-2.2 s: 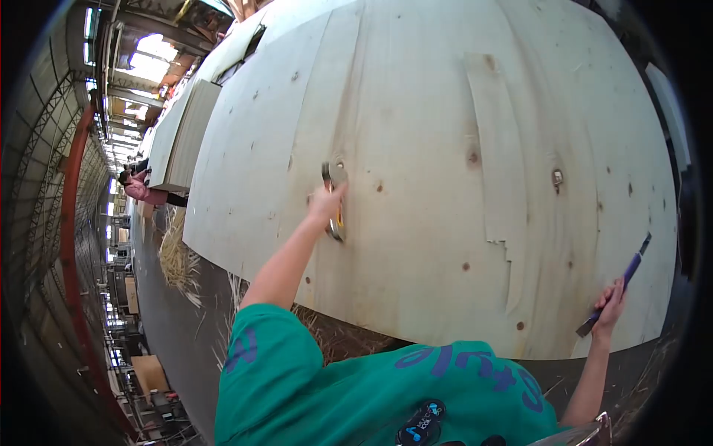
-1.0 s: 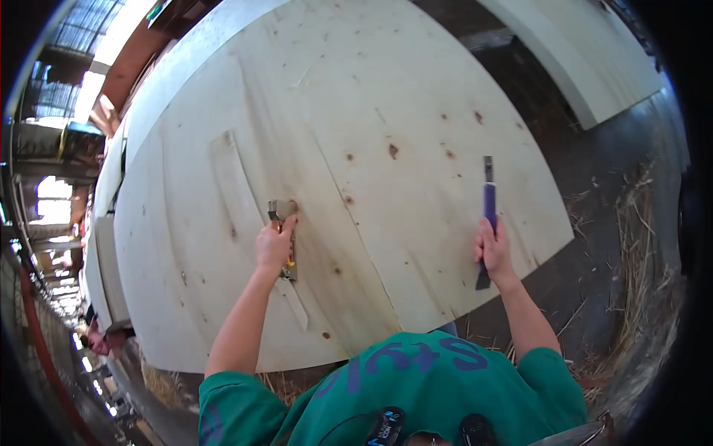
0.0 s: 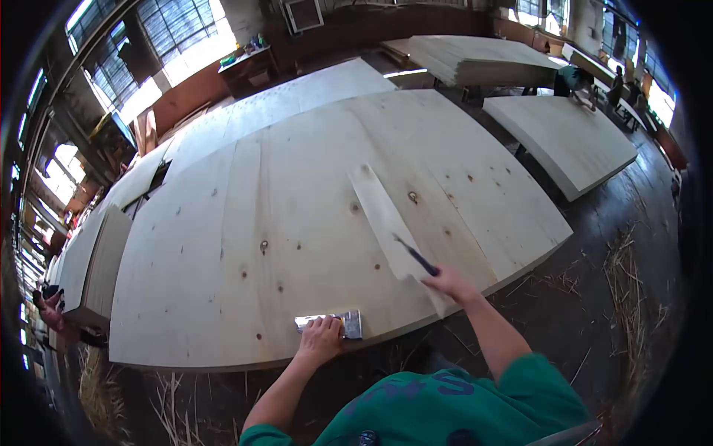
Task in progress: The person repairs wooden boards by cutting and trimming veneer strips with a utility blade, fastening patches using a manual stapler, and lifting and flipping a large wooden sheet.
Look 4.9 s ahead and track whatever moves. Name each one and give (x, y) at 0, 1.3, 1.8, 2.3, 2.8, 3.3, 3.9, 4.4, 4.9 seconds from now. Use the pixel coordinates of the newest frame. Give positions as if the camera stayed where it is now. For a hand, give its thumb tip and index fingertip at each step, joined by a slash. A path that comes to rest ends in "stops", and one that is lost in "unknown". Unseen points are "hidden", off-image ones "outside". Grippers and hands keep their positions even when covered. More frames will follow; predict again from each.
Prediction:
metal stapler with yellow grip: (332, 324) (210, 363) (187, 250) (210, 234) (358, 266) (413, 233) stops
purple utility knife: (426, 265) (502, 250) (404, 173) (379, 186) (526, 258) (549, 237) (515, 233) (541, 278) (522, 247)
notched veneer strip: (385, 226) (440, 201) (390, 164) (365, 164) (499, 213) (509, 208) (497, 197) (503, 215) (503, 210)
large wooden veneer sheet: (323, 217) (294, 237) (311, 157) (319, 144) (380, 131) stops
left hand: (342, 337)/(336, 329) (208, 383)/(204, 368) (179, 245)/(180, 241) (213, 224)/(214, 227) (374, 273)/(360, 265) (470, 217)/(462, 202) (487, 211)/(492, 202) (506, 226)/(492, 201) (502, 225)/(492, 200)
right hand: (424, 282)/(429, 279) (486, 257)/(479, 263) (392, 177)/(388, 182) (378, 199)/(382, 202) (521, 266)/(524, 257) (548, 241)/(546, 235) (519, 240)/(521, 242) (546, 286)/(547, 283) (520, 254)/(522, 257)

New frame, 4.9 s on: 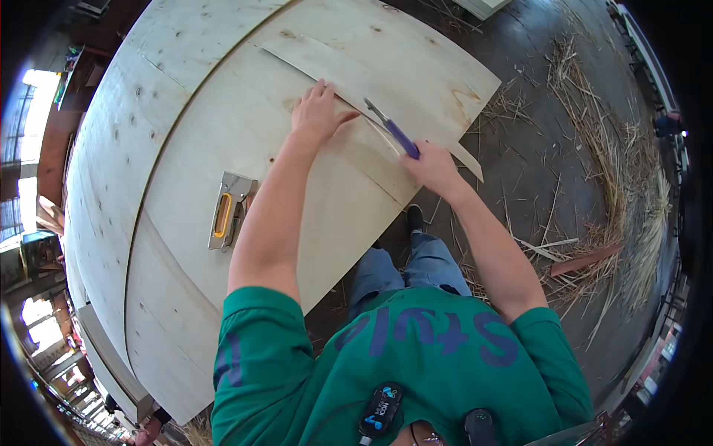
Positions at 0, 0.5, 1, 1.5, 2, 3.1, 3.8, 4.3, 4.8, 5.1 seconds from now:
metal stapler with yellow grip: (230, 211) (226, 211) (372, 192) (369, 197) (242, 171) (192, 295) (164, 379) stops
purple utility knife: (405, 143) (425, 205) (418, 198) (438, 184) (375, 129) (424, 148) (207, 368) (162, 348) (168, 352) (174, 358)
notched veneer strip: (351, 89) (367, 96) (367, 96) (367, 96) (367, 96) (343, 96) (186, 319) stops
thin veneer sliver: (383, 136) (394, 199) (400, 203) (410, 212) (411, 217) hidden hidden hidden hidden hidden
left hand: (356, 118)/(324, 83) (235, 221)/(222, 209) (362, 198)/(358, 186) (358, 196)/(354, 187) (413, 226)/(422, 228) (220, 298)/(193, 284) (173, 364)/(157, 364) (157, 339)/(146, 332) (163, 347)/(157, 342) (169, 352)/(164, 347)
right hand: (404, 158)/(412, 158) (418, 220)/(422, 222) (411, 215)/(412, 217) (429, 193)/(428, 192) (367, 116)/(367, 140) (410, 168)/(417, 160) (200, 369)/(198, 355) (170, 358)/(165, 346) (174, 362)/(170, 350) (180, 368)/(179, 356)

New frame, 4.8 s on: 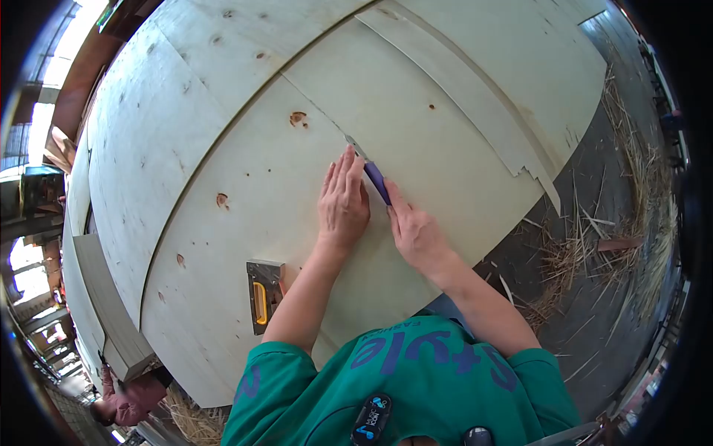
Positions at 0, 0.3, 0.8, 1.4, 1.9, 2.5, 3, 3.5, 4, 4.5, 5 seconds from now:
metal stapler with yellow grip: (264, 297) (264, 297) (264, 297) (264, 297) (264, 297) (264, 297) (264, 297) (264, 297) (264, 297) (291, 294) (403, 246)
purple utility knife: (380, 185) (391, 200) (424, 238) (487, 303) (433, 133) (518, 209) (468, 169) (407, 138) (402, 137) (463, 118) (465, 117)
long thin veneer sliver: hidden hidden hidden hidden hidden (196, 90) (445, 263) (445, 251) (405, 377) hidden hidden
left hand: (358, 180)/(360, 159) (367, 193)/(373, 173) (397, 230)/(406, 213) (435, 314)/(452, 300) (385, 241)/(386, 216) (255, 95)/(259, 102) (443, 259)/(452, 261) (437, 240)/(447, 244) (377, 350)/(361, 331) (308, 289)/(300, 282) (425, 223)/(408, 242)
right hand: (389, 209)/(391, 180) (398, 225)/(402, 197) (435, 263)/(436, 234) (493, 317)/(493, 296) (418, 127)/(432, 128) (504, 215)/(508, 208) (475, 170)/(460, 159) (395, 123)/(394, 136) (390, 124)/(395, 135) (455, 110)/(455, 121) (459, 112)/(458, 123)

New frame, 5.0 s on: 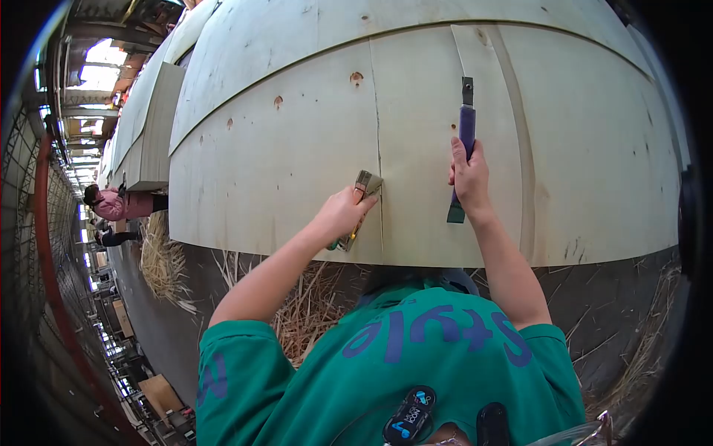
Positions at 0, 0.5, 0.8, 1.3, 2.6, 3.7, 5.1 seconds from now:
metal stapler with yellow grip: (358, 207) (318, 186) (270, 168) (265, 176) stops
purple utility knife: (463, 147) (434, 137) (382, 78) (381, 79) (378, 97) (326, 31) (525, 208)
left hand: (376, 199)/(360, 206) (323, 195)/(305, 193) (274, 164)/(261, 151) (298, 54)/(292, 39) (272, 83)/(266, 68) (247, 118)/(244, 109) (267, 286)/(267, 281)
right hand: (457, 139)/(457, 150) (430, 127)/(431, 139) (381, 78)/(390, 83) (379, 81)/(387, 85) (376, 105)/(387, 112) (322, 44)/(327, 50) (509, 218)/(532, 210)

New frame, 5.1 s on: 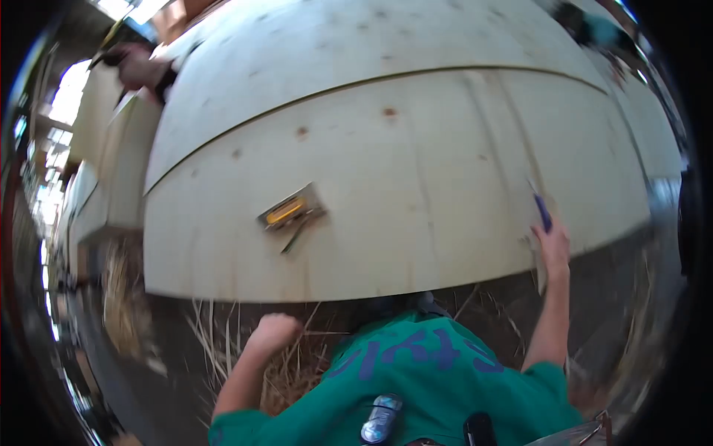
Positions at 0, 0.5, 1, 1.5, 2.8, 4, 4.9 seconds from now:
metal stapler with yellow grip: (291, 211) (287, 213) (173, 248) (151, 241) stops
purple utility knife: (545, 215) (493, 233) (263, 285) (210, 252) (173, 201) (171, 299) (159, 164)
notched veneer strip: (510, 156) (489, 151) (305, 219) (278, 197) stops
left hand: (302, 336)/(299, 331) (301, 235)/(280, 208) (182, 264)/(169, 249) (155, 251)/(148, 241) (148, 243)/(142, 233) (149, 246)/(142, 236) (162, 223)/(168, 223)
right hand: (536, 225)/(549, 216) (477, 240)/(478, 237) (257, 296)/(268, 295) (204, 256)/(216, 252) (170, 204)/(177, 205) (170, 303)/(172, 299) (153, 169)/(162, 173)

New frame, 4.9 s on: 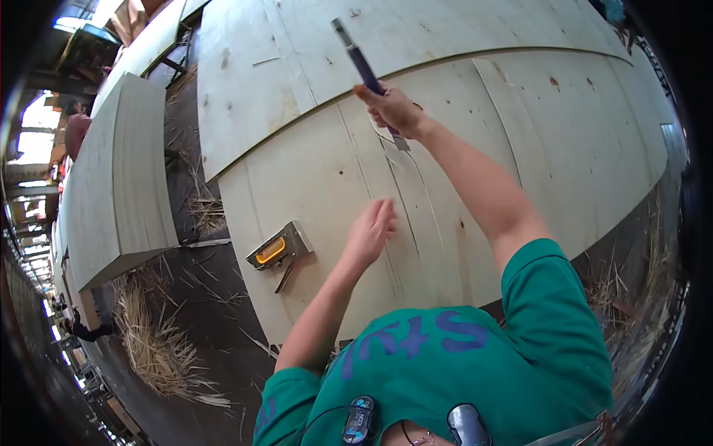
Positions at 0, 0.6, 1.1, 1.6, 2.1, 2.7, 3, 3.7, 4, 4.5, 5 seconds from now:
metal stapler with yellow grip: (278, 249) (278, 249) (278, 249) (278, 249) (278, 249) (278, 249) (279, 246) (378, 227) (382, 224) (416, 350) (283, 340)
purple utility knife: (370, 80) (400, 113) (404, 99) (337, 32) (358, 76) (397, 186) (400, 181) (404, 173) (415, 166) (590, 237) (519, 307)
notched veneer strip: (515, 134) (515, 134) (515, 134) (515, 134) (515, 134) (515, 134) (515, 134) (515, 134) (515, 134) (515, 134) (502, 205)
narrow veneer sliver: (414, 173) (383, 151) (373, 135) (374, 142) (387, 157) stops
left hand: (388, 207)/(385, 204) (402, 161)/(384, 164) (379, 158)/(386, 168) (385, 169)/(392, 182) (396, 281)/(401, 277) (328, 373)/(329, 358) (297, 277)/(271, 260) (395, 226)/(391, 223) (406, 212)/(387, 220) (425, 358)/(405, 354) (307, 347)/(288, 340)
right hand: (353, 88)/(368, 101) (390, 124)/(400, 130) (394, 98)/(398, 107) (326, 44)/(334, 52) (349, 94)/(363, 87) (404, 207)/(415, 193) (406, 208)/(416, 188) (420, 195)/(420, 170) (418, 187)/(422, 168) (579, 243)/(581, 245) (510, 313)/(514, 307)

